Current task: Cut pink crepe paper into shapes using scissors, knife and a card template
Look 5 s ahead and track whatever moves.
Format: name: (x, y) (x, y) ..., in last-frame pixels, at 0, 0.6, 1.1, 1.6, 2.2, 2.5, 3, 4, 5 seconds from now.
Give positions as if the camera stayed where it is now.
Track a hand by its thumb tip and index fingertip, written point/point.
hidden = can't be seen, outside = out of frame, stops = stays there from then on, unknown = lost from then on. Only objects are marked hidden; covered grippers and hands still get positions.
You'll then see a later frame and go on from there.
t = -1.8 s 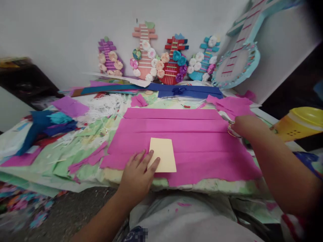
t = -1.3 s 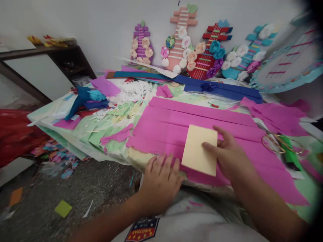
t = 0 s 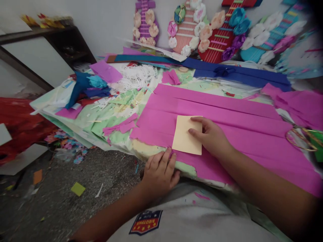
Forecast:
green and black utility knife: (316, 145) (316, 145) (316, 145) (316, 145) (316, 145) (316, 145) (316, 145) outside outside
left hand: (177, 170)/(176, 155) (178, 170)/(176, 153) (179, 170)/(176, 154) (179, 170)/(176, 156) (190, 159)/(183, 146) (190, 155)/(185, 147) (184, 150)/(180, 151) (189, 134)/(189, 128) (188, 137)/(191, 136)
right hand: (191, 130)/(190, 120) (191, 131)/(190, 121) (190, 131)/(188, 122) (189, 131)/(187, 124) (190, 131)/(192, 116) (194, 144)/(191, 125) (189, 150)/(185, 128) outside outside

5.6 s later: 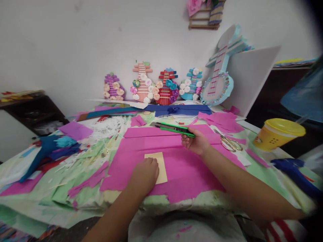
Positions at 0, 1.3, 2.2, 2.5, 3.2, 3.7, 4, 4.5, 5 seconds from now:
green and black utility knife: (174, 129) (180, 123) (165, 132) (165, 135) stops
right hand: (187, 127)/(184, 129) (174, 117)/(177, 120) (151, 143)/(152, 140) (150, 146)/(147, 137) (151, 144)/(149, 140) (150, 146)/(147, 142) (150, 147)/(147, 142) (149, 148)/(146, 145) (149, 148)/(147, 145)

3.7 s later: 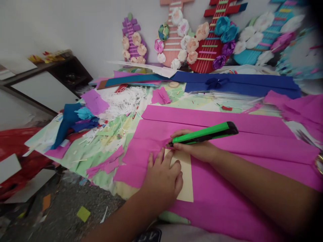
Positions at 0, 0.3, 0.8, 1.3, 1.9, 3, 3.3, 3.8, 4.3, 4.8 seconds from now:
right hand: (175, 146)/(171, 137) (174, 147)/(170, 137) (173, 148)/(169, 140) (173, 147)/(169, 140) (173, 147)/(169, 141) (174, 150)/(170, 145) (175, 150)/(171, 144) (176, 149)/(172, 145) (178, 148)/(173, 144) (179, 149)/(175, 146)

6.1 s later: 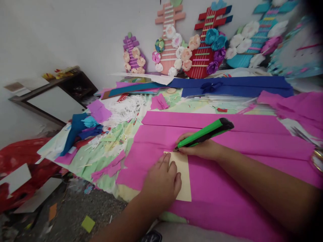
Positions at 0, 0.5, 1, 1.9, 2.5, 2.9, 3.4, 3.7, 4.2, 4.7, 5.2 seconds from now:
green and black utility knife: (204, 134) (204, 132) (205, 132) (207, 132) (222, 129) (223, 138) (224, 141) (225, 138) (226, 135) (227, 134) (227, 131)
left hand: (177, 173)/(175, 166) (178, 173)/(177, 159) (178, 173)/(177, 158) (177, 173)/(176, 161) (180, 178)/(184, 164) (185, 176)/(182, 172) (184, 176)/(183, 170) (184, 175)/(182, 171) (183, 175)/(182, 170) (183, 175)/(186, 162) (183, 174)/(186, 162)
right hand: (180, 150)/(176, 146) (182, 150)/(177, 147) (182, 150)/(179, 148) (187, 151)/(183, 149) (186, 142)/(181, 139) (189, 148)/(186, 143) (191, 151)/(187, 149) (193, 150)/(188, 147) (195, 150)/(190, 149) (196, 150)/(191, 147) (197, 146)/(192, 143)

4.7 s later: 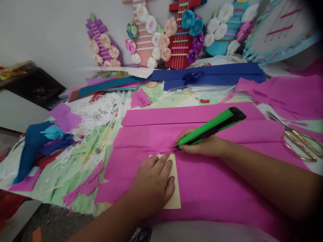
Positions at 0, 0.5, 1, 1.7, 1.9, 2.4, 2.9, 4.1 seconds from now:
green and black utility knife: (210, 128) (210, 124) (230, 122) (237, 138) (236, 138) (235, 139) (247, 152) (212, 143)
left hand: (171, 177)/(173, 162) (171, 176)/(173, 162) (168, 184)/(154, 159) (162, 158)/(161, 158) (181, 185)/(181, 160) (179, 184)/(174, 156) stops
right hand: (181, 149)/(175, 147) (182, 144)/(177, 142) (189, 140)/(187, 134) (198, 150)/(196, 141) (196, 151)/(195, 143) (195, 151)/(192, 144) (194, 150)/(193, 145) (176, 151)/(181, 149)

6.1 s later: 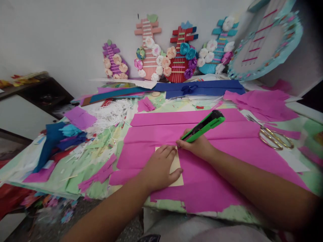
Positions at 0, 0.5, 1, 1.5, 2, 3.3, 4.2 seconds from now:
green and black utility knife: (202, 128) (207, 130) (201, 141) (202, 139) (204, 132) (201, 128) (196, 144)
right hand: (177, 142)/(182, 142) (178, 144)/(183, 143) (177, 148)/(182, 149) (177, 147)/(183, 147) (178, 147)/(185, 145) (178, 145)/(184, 145) (176, 154)/(182, 152)

